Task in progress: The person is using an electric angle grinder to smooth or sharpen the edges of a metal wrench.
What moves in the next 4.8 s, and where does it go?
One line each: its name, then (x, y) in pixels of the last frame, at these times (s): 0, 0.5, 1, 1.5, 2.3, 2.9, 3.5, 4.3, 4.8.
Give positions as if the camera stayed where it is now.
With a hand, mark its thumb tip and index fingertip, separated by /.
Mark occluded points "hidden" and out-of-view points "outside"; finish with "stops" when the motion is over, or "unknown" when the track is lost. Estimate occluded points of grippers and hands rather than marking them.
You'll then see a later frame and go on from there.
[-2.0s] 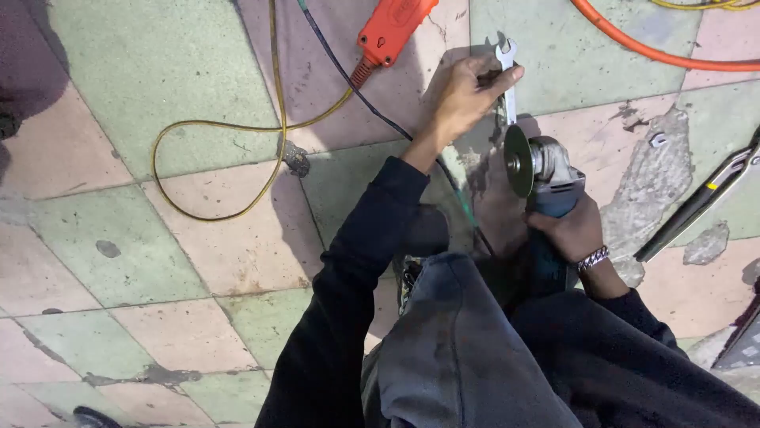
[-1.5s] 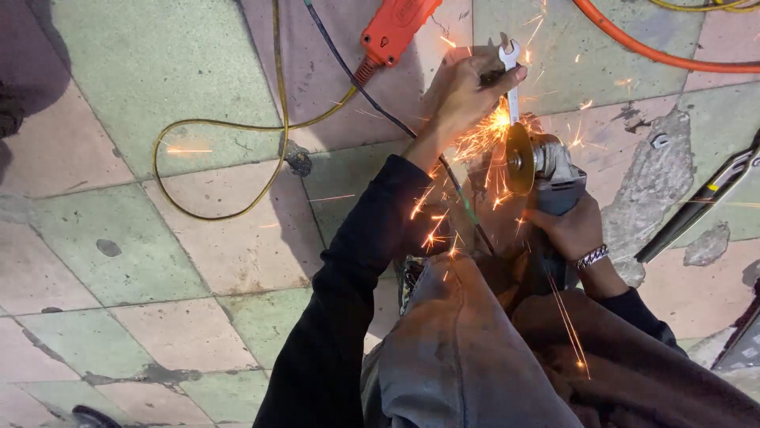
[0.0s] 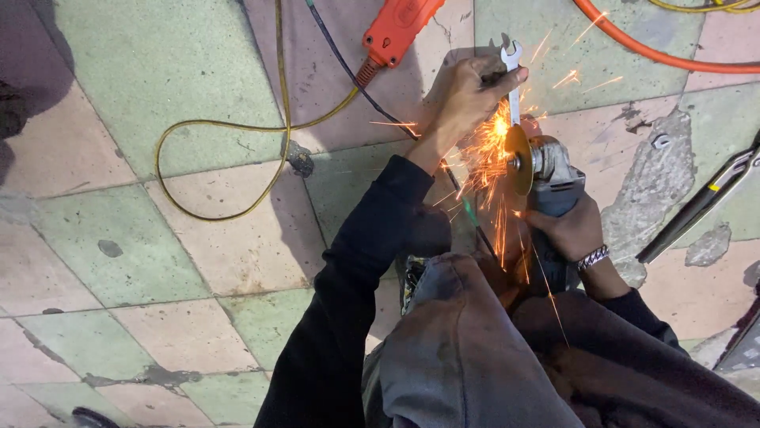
left hand: (523, 76)/(514, 86) (524, 76)/(508, 90) (525, 76)/(514, 87) (525, 79)/(522, 72) (522, 77)/(500, 92) (525, 75)/(521, 76) (521, 71)/(508, 88) (524, 74)/(518, 84) (526, 76)/(517, 82)

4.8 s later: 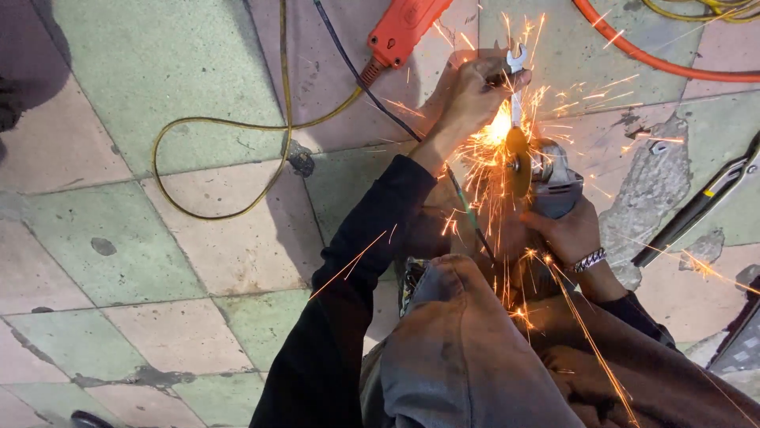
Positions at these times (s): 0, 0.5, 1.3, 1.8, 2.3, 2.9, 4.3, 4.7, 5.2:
silver open-end wrench: (517, 88) (514, 84) (517, 87) (518, 86) (516, 87) (517, 85) (521, 73) (511, 249) (567, 246)
blue angle grinder with green disc: (551, 206) (548, 207) (553, 205) (553, 204) (553, 205) (553, 204) (570, 206) (594, 189) (587, 185)
left hand: (527, 77)/(518, 83) (521, 73)/(507, 87) (525, 77)/(525, 70) (527, 76)/(526, 72) (527, 76)/(520, 79) (526, 76)/(513, 91) (546, 89)/(541, 92) (548, 250)/(544, 240) (496, 230)/(510, 214)
right hand: (523, 220)/(541, 202) (529, 225)/(544, 206) (527, 221)/(543, 199) (528, 220)/(546, 203) (528, 218)/(545, 207) (529, 223)/(549, 202) (561, 200)/(563, 181) (592, 162)/(581, 148) (536, 174)/(505, 175)

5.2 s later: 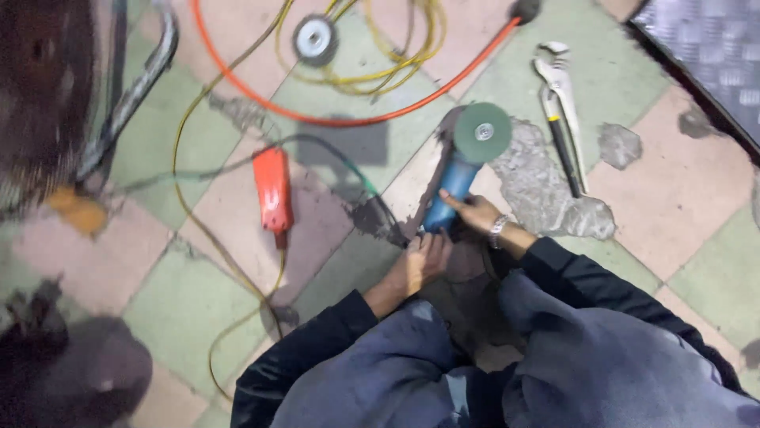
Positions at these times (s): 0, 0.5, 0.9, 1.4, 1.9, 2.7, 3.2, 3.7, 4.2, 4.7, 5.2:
silver open-end wrench: (465, 213) (468, 169) (470, 124) (673, 112) outside outside outside outside outside outside hidden
blue angle grinder with green disc: (460, 170) (425, 179) stops
left hand: (441, 245)/(444, 228) (465, 164)/(471, 158) (442, 25)/(413, 32) (417, 98)/(426, 101) outside outside outside outside outside outside outside
right hand: (439, 192)/(450, 208) (666, 205)/(661, 193) (736, 194)/(740, 176) outside outside outside outside outside outside outside outside

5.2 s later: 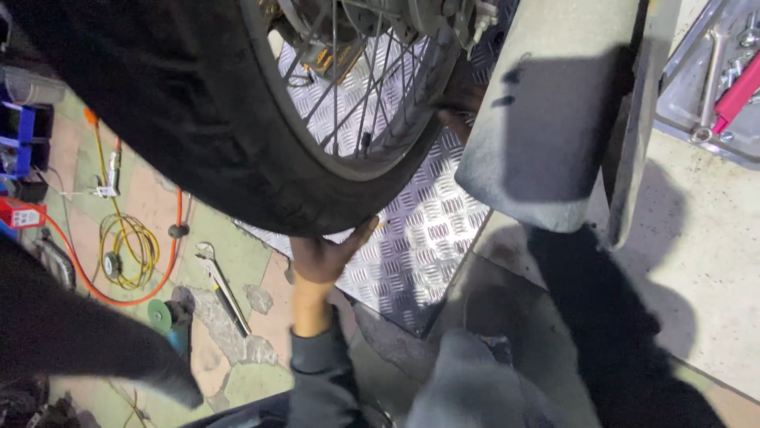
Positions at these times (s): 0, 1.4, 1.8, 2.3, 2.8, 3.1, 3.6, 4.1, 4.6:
silver open-end wrench: hidden outside outside outside (127, 425) (150, 400) (132, 412) (133, 388) (134, 367)
blue angle grinder with green disc: (172, 329) (172, 329) (172, 329) (172, 329) (198, 379) (194, 401) (204, 394) (202, 395) (200, 403)
left hand: (386, 228)/(347, 199) outside outside outside (174, 408)/(161, 389) (145, 423)/(156, 395) (130, 409)/(137, 401) outside (125, 366)/(145, 365)
right hand: (474, 189)/(470, 196) outside outside outside (186, 400)/(203, 386) (178, 389)/(199, 379) (163, 404)/(188, 384) (164, 400)/(183, 389) (175, 418)/(183, 405)

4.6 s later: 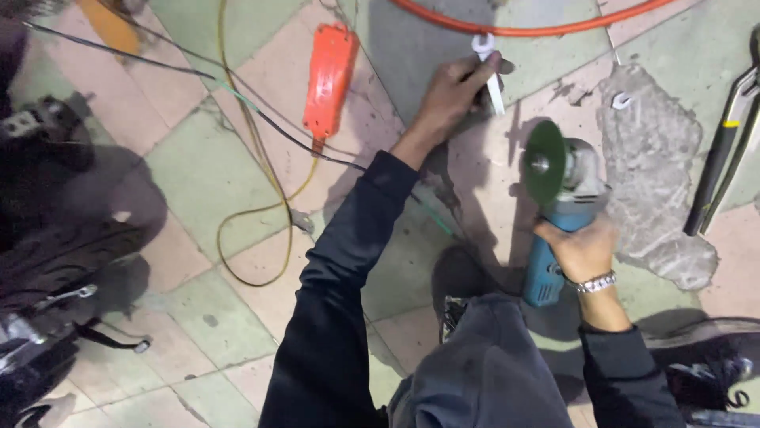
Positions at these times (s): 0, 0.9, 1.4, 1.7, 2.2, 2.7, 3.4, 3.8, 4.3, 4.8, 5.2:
silver open-end wrench: (490, 75) (485, 95) stops
blue angle grinder with green disc: (563, 214) (543, 215) (543, 212) (544, 213) (544, 212) (543, 219) (542, 216) stops
left hand: (494, 63)/(499, 84) (490, 85)/(488, 92) (491, 88)/(472, 100) (491, 89)/(480, 97) (496, 90)/(481, 102) (490, 89)/(489, 96) (493, 87)/(477, 104) (492, 88)/(484, 104) stops
right hand: (541, 224)/(560, 210) (521, 226)/(544, 202) (521, 223)/(541, 199) (519, 224)/(544, 200) (515, 227)/(535, 198) (523, 232)/(541, 208) (516, 227)/(535, 203) (511, 223)/(540, 205) (518, 226)/(537, 208) (508, 225)/(532, 199) (514, 223)/(538, 204)

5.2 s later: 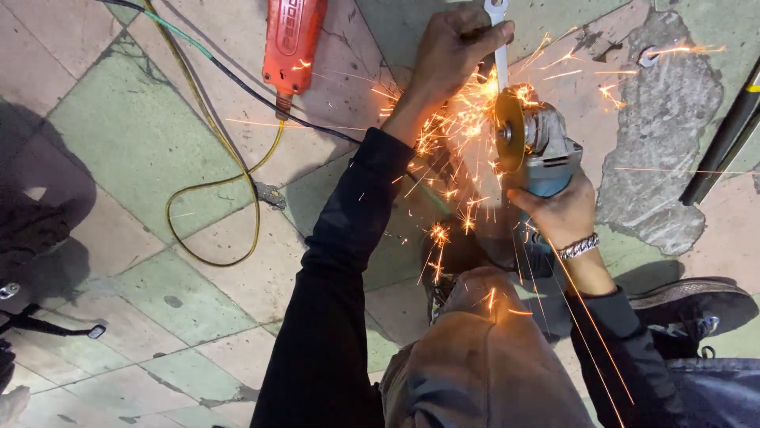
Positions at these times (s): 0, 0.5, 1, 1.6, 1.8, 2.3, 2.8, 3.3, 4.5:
silver open-end wrench: (500, 46) (502, 46) (502, 49) (502, 47) (502, 47) (501, 48) (508, 38) (539, 141) hidden
blue angle grinder with green disc: (544, 182) (543, 185) (545, 184) (544, 189) (542, 186) (542, 184) (552, 185) (552, 154) (592, 151)
left hand: (507, 34)/(495, 50) (509, 34)/(505, 46) (510, 36)/(508, 47) (510, 33)/(506, 46) (511, 34)/(496, 54) (509, 34)/(502, 50) (514, 23)/(515, 23) (529, 185)/(562, 155) (502, 260)/(524, 251)
right hand: (514, 193)/(541, 171) (516, 195)/(534, 171) (520, 191)/(542, 168) (521, 202)/(540, 175) (519, 197)/(540, 177) (514, 195)/(536, 175) (528, 197)/(544, 173) (560, 150)/(546, 133) (516, 214)/(505, 215)

